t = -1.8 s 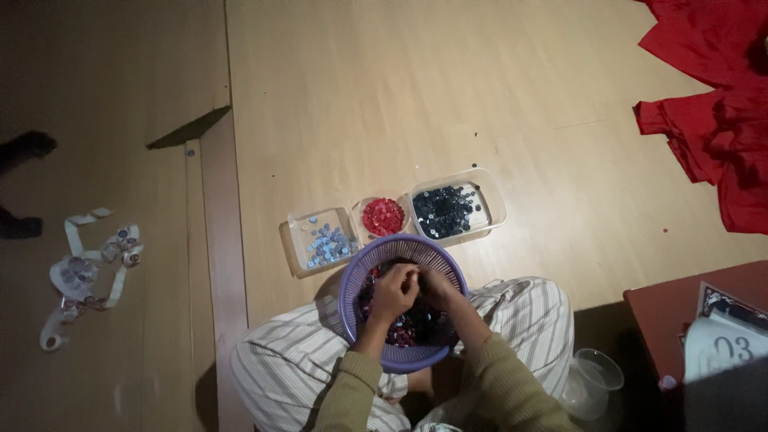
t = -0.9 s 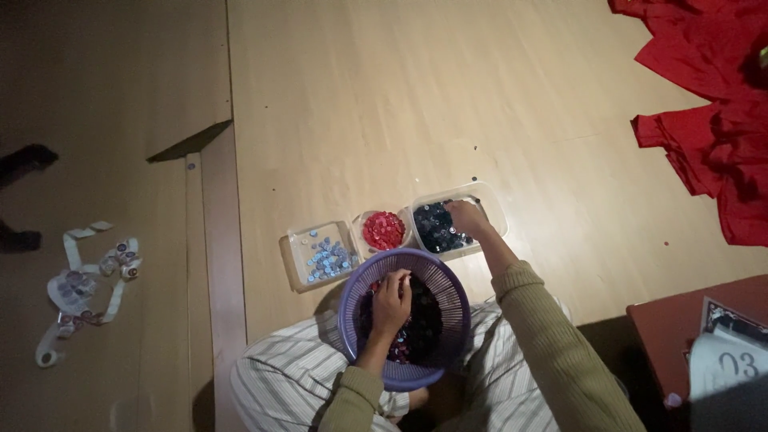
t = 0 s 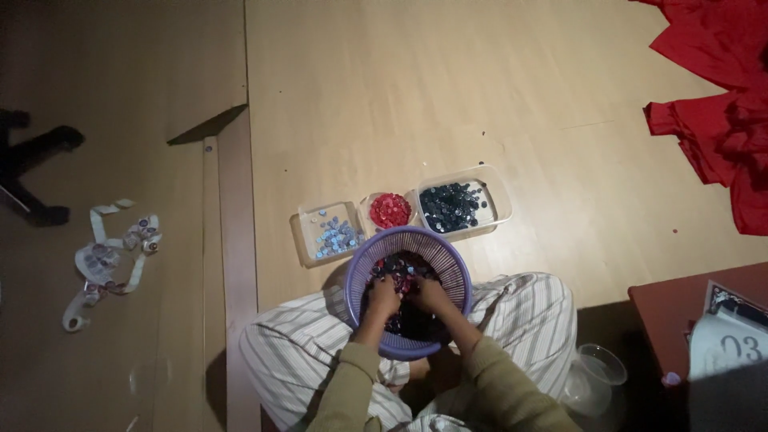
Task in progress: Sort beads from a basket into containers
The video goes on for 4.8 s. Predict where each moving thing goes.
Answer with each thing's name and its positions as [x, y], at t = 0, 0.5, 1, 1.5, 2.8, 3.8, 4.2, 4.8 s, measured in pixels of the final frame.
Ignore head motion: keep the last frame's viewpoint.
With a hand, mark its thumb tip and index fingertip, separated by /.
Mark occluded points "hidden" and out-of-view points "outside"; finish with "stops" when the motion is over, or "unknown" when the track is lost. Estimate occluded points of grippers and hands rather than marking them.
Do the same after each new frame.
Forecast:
left hand: [402, 294]/[390, 279] [398, 281]/[391, 275] [394, 271]/[394, 271] [397, 272]/[395, 273] [400, 277]/[392, 278] [394, 268]/[396, 265] [392, 273]/[391, 273] [400, 272]/[400, 265]
right hand: [406, 295]/[410, 284] [417, 281]/[419, 271] [423, 278]/[421, 270] [420, 283]/[416, 282] [424, 272]/[421, 264] [419, 268]/[418, 265] [409, 264]/[404, 263] [416, 256]/[414, 253]

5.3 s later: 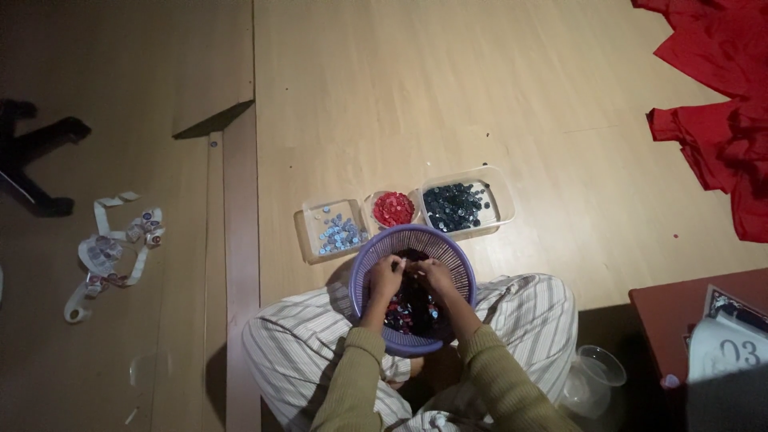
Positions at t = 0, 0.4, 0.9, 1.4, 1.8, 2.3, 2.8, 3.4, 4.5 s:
left hand: [406, 261]/[402, 263] [402, 266]/[401, 265] [398, 279]/[392, 280] [402, 269]/[401, 268] [411, 265]/[410, 267] [395, 256]/[396, 262] [392, 264]/[393, 271] [411, 266]/[402, 279] [396, 257]/[406, 268]
right hand: [412, 261]/[414, 264] [417, 257]/[417, 257] [411, 276]/[411, 275] [414, 266]/[414, 265] [415, 265]/[414, 263] [423, 257]/[420, 263] [419, 258]/[417, 266] [415, 261]/[414, 271] [404, 267]/[406, 261]

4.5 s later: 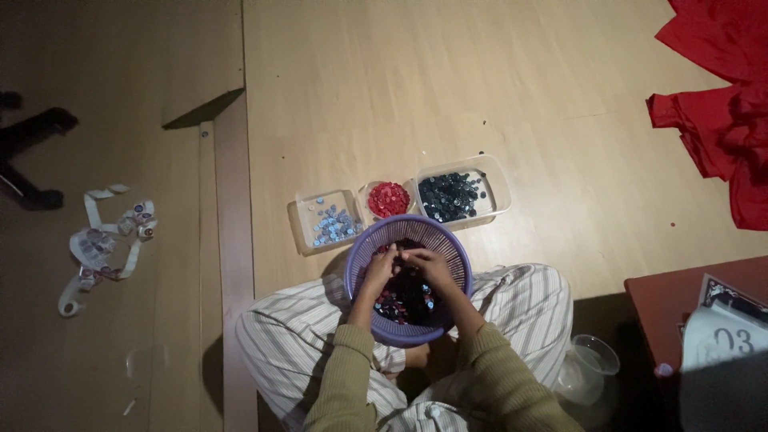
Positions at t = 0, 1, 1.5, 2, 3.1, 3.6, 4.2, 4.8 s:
left hand: [393, 246]/[403, 256] [391, 246]/[399, 262] [402, 251]/[401, 256] [390, 253]/[386, 265] [400, 258]/[397, 261] [399, 250]/[399, 260] [384, 245]/[390, 254] [396, 264]/[388, 267]
right hand: [401, 255]/[403, 250] [409, 282]/[412, 279] [403, 260]/[406, 258] [417, 252]/[415, 254] [407, 256]/[411, 255] [408, 250]/[407, 254] [428, 244]/[427, 255] [415, 277]/[413, 270]

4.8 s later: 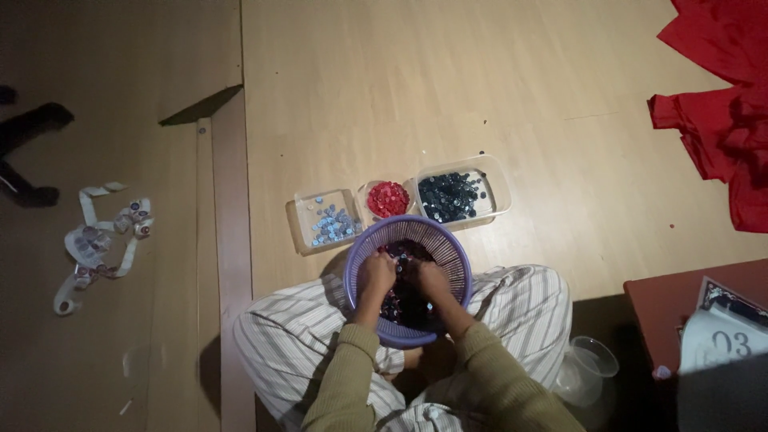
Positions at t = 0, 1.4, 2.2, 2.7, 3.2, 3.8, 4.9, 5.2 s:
handful of dark beads: hidden hidden hidden [416, 265] [434, 214] [441, 218] hidden hidden
left hand: [395, 261]/[388, 264] [398, 246]/[403, 258] [404, 270]/[409, 277] [404, 245]/[412, 260] [429, 212]/[433, 202] [437, 210]/[438, 206] [439, 229]/[438, 210] [457, 225]/[453, 230]
right hand: [414, 274]/[412, 267] [399, 260]/[405, 256] [416, 251]/[411, 263] [420, 252]/[415, 258] [451, 188]/[446, 189] [444, 216]/[441, 208] [425, 194]/[423, 189] [466, 204]/[463, 201]

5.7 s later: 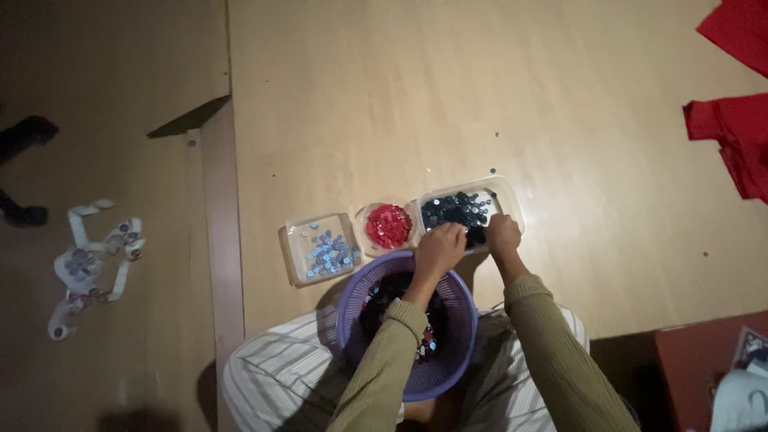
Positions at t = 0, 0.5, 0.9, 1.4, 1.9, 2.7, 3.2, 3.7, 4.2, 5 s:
small red bead: hidden [453, 206] [399, 215] hidden hidden hidden hidden hidden hidden hidden
left hand: [463, 232]/[460, 235] [421, 265]/[420, 267] [405, 305]/[385, 281] [414, 306]/[405, 279] [392, 262]/[395, 258] [407, 263]/[408, 258] [401, 261]/[396, 251] [397, 261]/[400, 254] [390, 274]/[389, 254] [406, 255]/[404, 246]
right hand: [495, 223]/[494, 228] [455, 205]/[452, 204] [396, 223]/[396, 216] [427, 296]/[429, 274] [428, 249]/[421, 247] [431, 260]/[418, 252] [425, 263]/[416, 253] [426, 257]/[418, 252] [434, 264]/[429, 255] [419, 262]/[425, 258]

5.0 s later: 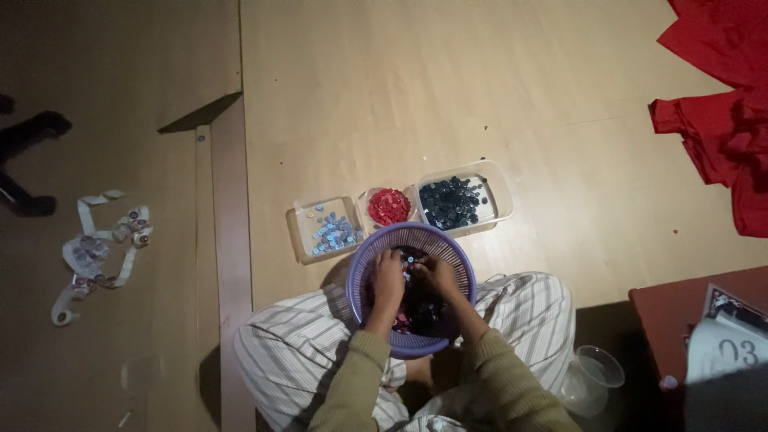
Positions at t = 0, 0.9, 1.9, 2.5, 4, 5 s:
left hand: [401, 259]/[400, 251] [401, 261]/[400, 256] [399, 265]/[397, 264] [394, 257]/[397, 252] [409, 265]/[405, 262] [398, 275]/[391, 271]

